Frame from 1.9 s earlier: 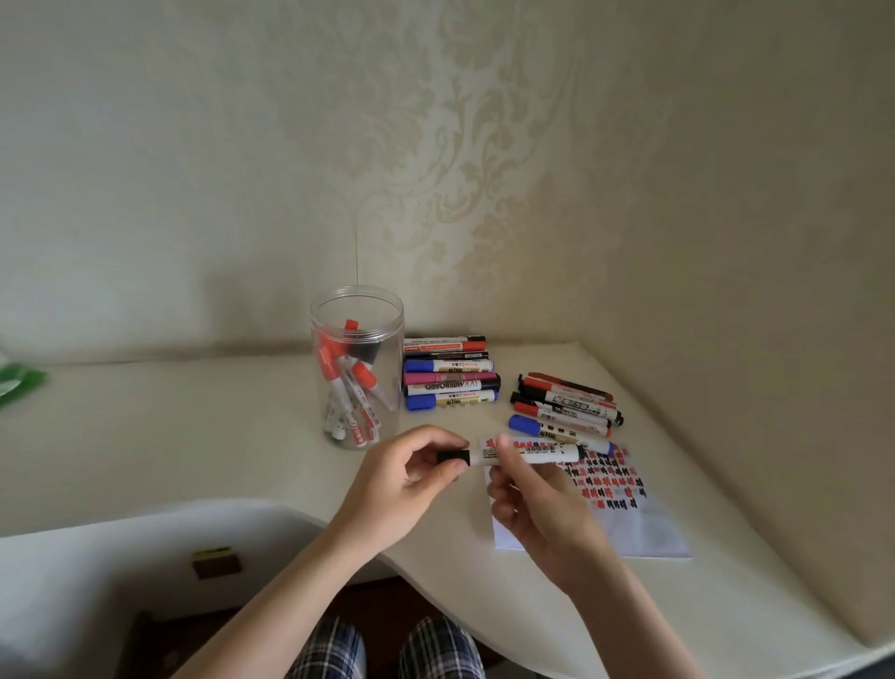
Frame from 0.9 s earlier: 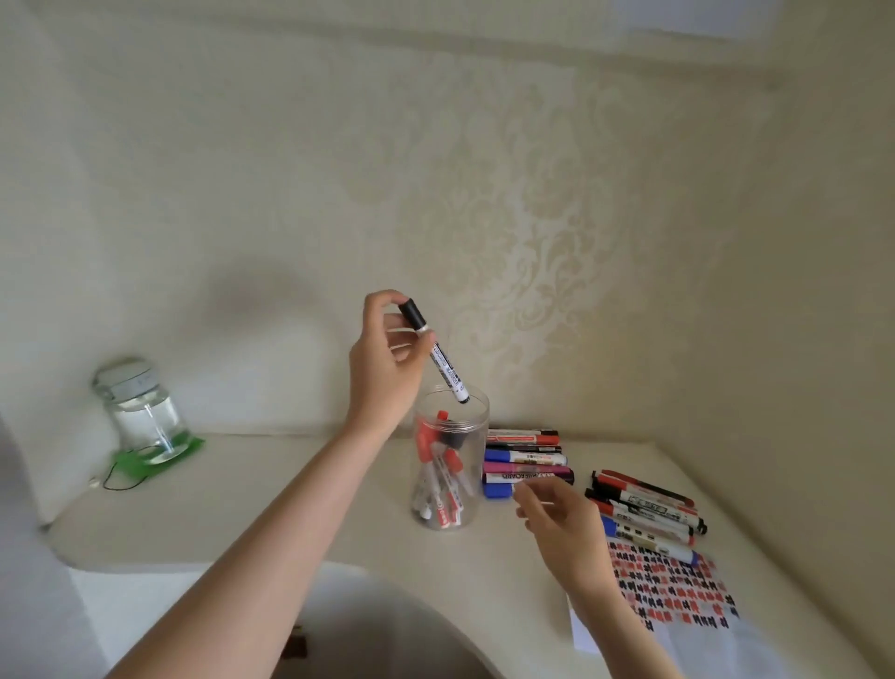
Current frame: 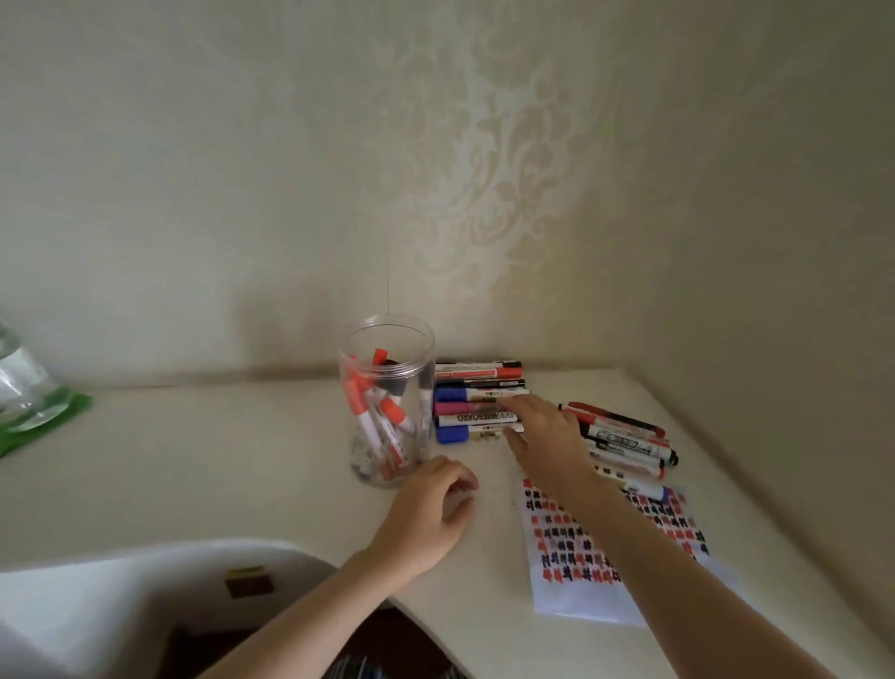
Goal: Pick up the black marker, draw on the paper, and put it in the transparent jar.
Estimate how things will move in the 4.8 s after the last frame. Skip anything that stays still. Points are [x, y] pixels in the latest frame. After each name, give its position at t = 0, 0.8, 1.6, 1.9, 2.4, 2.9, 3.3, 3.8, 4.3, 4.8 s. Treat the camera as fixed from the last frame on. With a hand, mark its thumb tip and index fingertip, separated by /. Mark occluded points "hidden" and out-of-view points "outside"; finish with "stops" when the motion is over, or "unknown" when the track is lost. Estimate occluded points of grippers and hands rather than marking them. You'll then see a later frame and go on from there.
black whiteboard marker: [480, 419] [591, 472] [625, 520] [636, 529] [726, 529] [705, 540] [698, 540] [692, 539] [701, 542] [729, 534]
left hand: [473, 494]/[479, 486] [477, 491]/[486, 479] [588, 529]/[607, 526] [606, 551]/[612, 531] [617, 593]/[613, 546] [618, 592]/[612, 546] [617, 588]/[613, 545] [617, 589]/[610, 546] [616, 591]/[613, 547] [556, 526]/[565, 494]
right hand: [506, 426]/[497, 395] [586, 462]/[581, 472] [602, 513]/[595, 557] [620, 519]/[608, 555] [671, 522]/[661, 546] [643, 549]/[652, 559] [642, 552]/[650, 565] [636, 556]/[644, 559] [641, 553]/[651, 566] [660, 531]/[659, 530]

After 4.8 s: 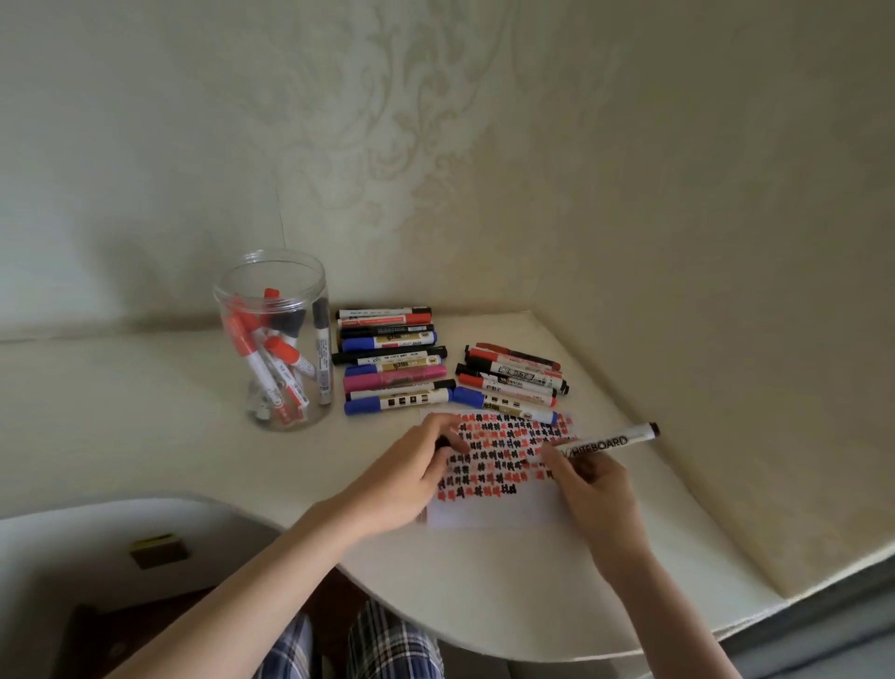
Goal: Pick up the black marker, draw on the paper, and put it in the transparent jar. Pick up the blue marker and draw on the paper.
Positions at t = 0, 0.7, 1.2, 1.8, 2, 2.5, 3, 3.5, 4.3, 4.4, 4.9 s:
black whiteboard marker: [600, 444] [466, 418] [447, 412] [362, 380] [334, 355] [245, 240] [304, 343] [298, 363] stops
blue marker: [397, 400] [397, 400] [397, 400] [397, 400] [397, 400] [397, 400] [397, 400] [403, 405] [478, 419] [484, 423] [505, 438]
left hand: [453, 452]/[463, 423] [387, 438]/[395, 416] [385, 427]/[387, 408] [319, 368]/[301, 324] [294, 332]/[271, 297] [221, 201]/[190, 154] [298, 276]/[289, 277] [380, 380]/[389, 376] [450, 432]/[446, 427] [460, 437]/[458, 433] [489, 454]/[498, 433]
right hand: [544, 447]/[544, 446] [426, 412]/[414, 432] [400, 406]/[400, 430] [396, 417]/[393, 417] [356, 399]/[359, 396] [390, 354]/[387, 354] [419, 388]/[419, 386] [417, 419]/[421, 401] [468, 406]/[459, 425] [468, 414]/[458, 437] [500, 426]/[488, 448]

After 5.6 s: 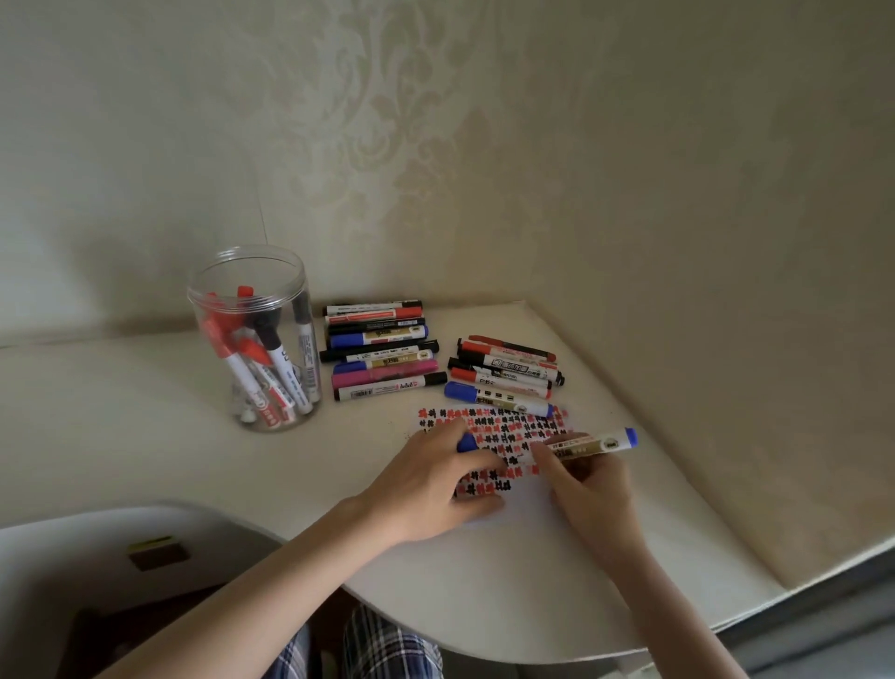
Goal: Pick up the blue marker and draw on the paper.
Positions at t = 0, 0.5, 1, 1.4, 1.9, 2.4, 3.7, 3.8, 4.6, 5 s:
blue marker: [585, 447] [577, 449] [574, 448] [574, 448] [573, 448] [578, 431] [448, 428] [449, 441] [508, 383] [503, 393]
left hand: [506, 498]/[510, 462] [504, 495]/[511, 463] [504, 497]/[510, 465] [503, 498]/[512, 465] [503, 498]/[513, 463] [442, 453]/[448, 420] [411, 450]/[407, 431] [405, 453]/[411, 433] [389, 394]/[398, 358] [393, 389]/[395, 364]
right hand: [536, 442]/[535, 454] [534, 458]/[536, 469] [532, 459]/[537, 473] [534, 459]/[539, 472] [533, 459]/[536, 469] [534, 426]/[526, 451] [423, 427]/[416, 446] [423, 434]/[417, 455] [523, 386]/[530, 372] [488, 395]/[487, 367]

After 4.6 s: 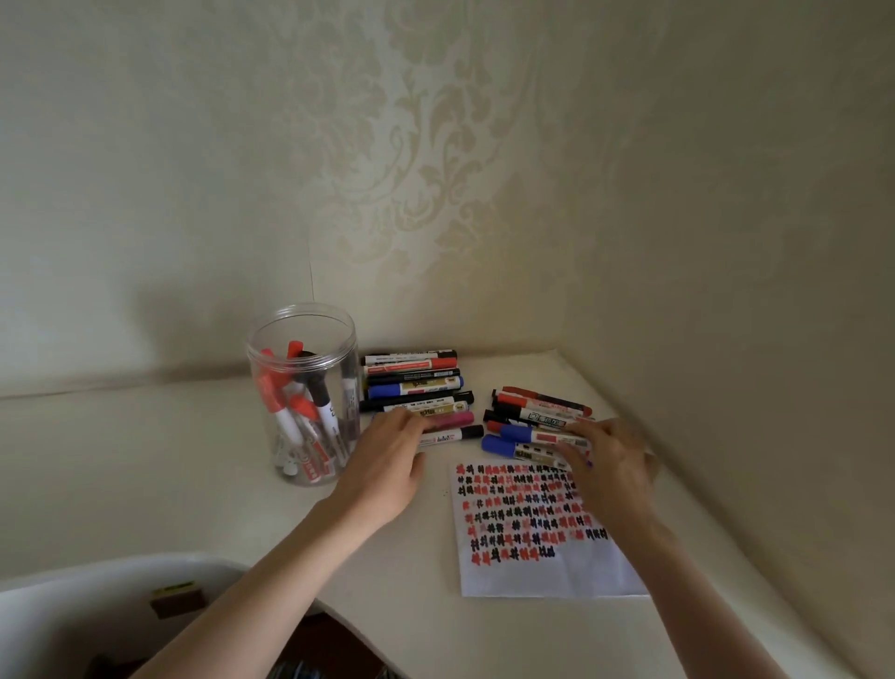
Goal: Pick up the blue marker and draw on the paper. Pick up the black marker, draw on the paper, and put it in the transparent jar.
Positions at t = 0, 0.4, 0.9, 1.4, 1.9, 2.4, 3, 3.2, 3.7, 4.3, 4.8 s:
black whiteboard marker: [438, 437] [439, 442] [524, 492] [544, 483] [547, 487] [627, 499] [636, 506] [631, 508] [627, 509] [627, 510] [651, 506]
left hand: [427, 448]/[437, 411] [431, 442]/[432, 416] [443, 448]/[455, 470] [492, 501]/[493, 494] [503, 511]/[507, 520] [517, 526]/[512, 496] [553, 568]/[551, 530] [552, 570]/[554, 534] [552, 567]/[548, 529] [548, 564]/[547, 529] [548, 563]/[545, 507]
right hand: [561, 441]/[568, 427] [528, 451]/[527, 423] [483, 469]/[481, 461] [503, 490]/[493, 498] [506, 489]/[500, 519] [587, 500]/[567, 509] [581, 524]/[584, 529] [577, 526]/[583, 533] [573, 526]/[581, 537] [570, 530]/[575, 533] [590, 518]/[588, 515]

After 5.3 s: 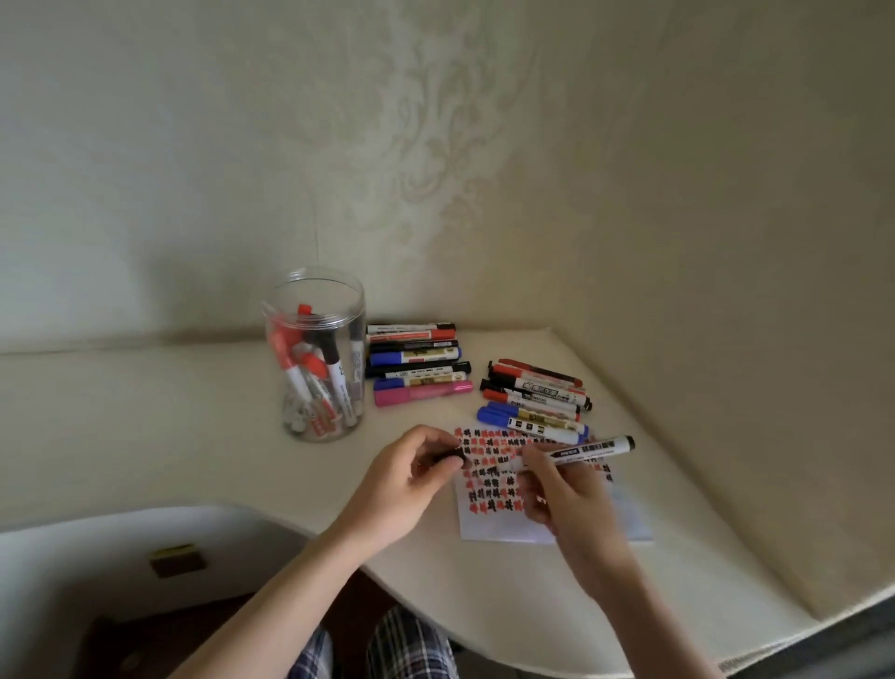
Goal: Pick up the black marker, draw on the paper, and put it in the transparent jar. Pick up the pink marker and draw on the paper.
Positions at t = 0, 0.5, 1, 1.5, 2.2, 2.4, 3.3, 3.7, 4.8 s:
black whiteboard marker: [576, 454] [511, 447] [488, 445] [435, 433] [365, 401] [324, 337] [311, 360] hidden hidden
pink marker: [424, 392] [424, 392] [424, 392] [424, 392] [424, 392] [424, 392] [417, 391] [418, 403] [532, 442]
left hand: [456, 463]/[459, 450] [444, 467]/[448, 448] [433, 456]/[435, 442] [384, 443]/[375, 413] [363, 395]/[342, 346] [322, 312]/[288, 256] [316, 255]/[303, 296] [409, 395]/[421, 383] [505, 454]/[509, 452]
right hand: [524, 451]/[521, 470] [473, 444]/[462, 465] [444, 438]/[447, 479] [479, 424]/[469, 441] [392, 455]/[379, 451] [370, 408]/[366, 388] [442, 388]/[429, 379] [431, 400]/[432, 383] [506, 436]/[498, 473]

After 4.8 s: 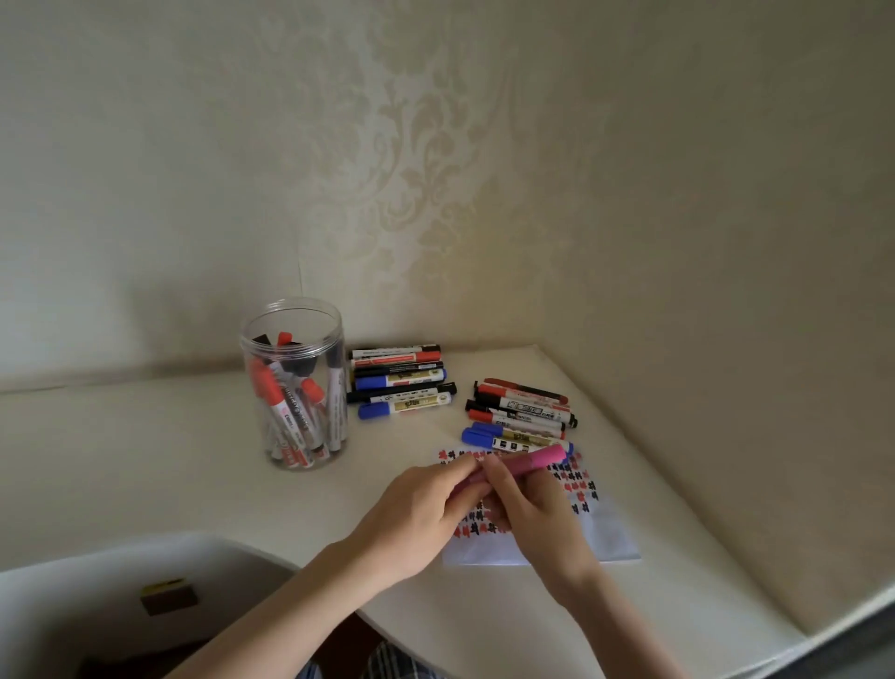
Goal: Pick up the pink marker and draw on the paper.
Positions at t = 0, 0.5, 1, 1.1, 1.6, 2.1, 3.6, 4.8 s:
pink marker: [513, 465] [539, 474] [459, 474] [445, 486] [512, 447] [532, 456] [560, 478] [556, 480]
paper with red and black scribbles: [533, 507] [533, 507] [533, 507] [533, 507] [533, 507] [533, 507] [490, 492] [487, 493]
left hand: [488, 477]/[492, 475] [523, 491]/[517, 484] [447, 486]/[444, 476] [444, 500]/[441, 479] [350, 481]/[355, 482] [436, 492]/[429, 475] [466, 507]/[479, 494] [466, 506]/[479, 492]
right hand: [487, 459]/[481, 497] [520, 464]/[508, 496] [510, 468]/[489, 477] [482, 490]/[470, 491] [524, 447]/[508, 456] [526, 461]/[523, 447] [518, 493]/[523, 502] [518, 492]/[522, 501]

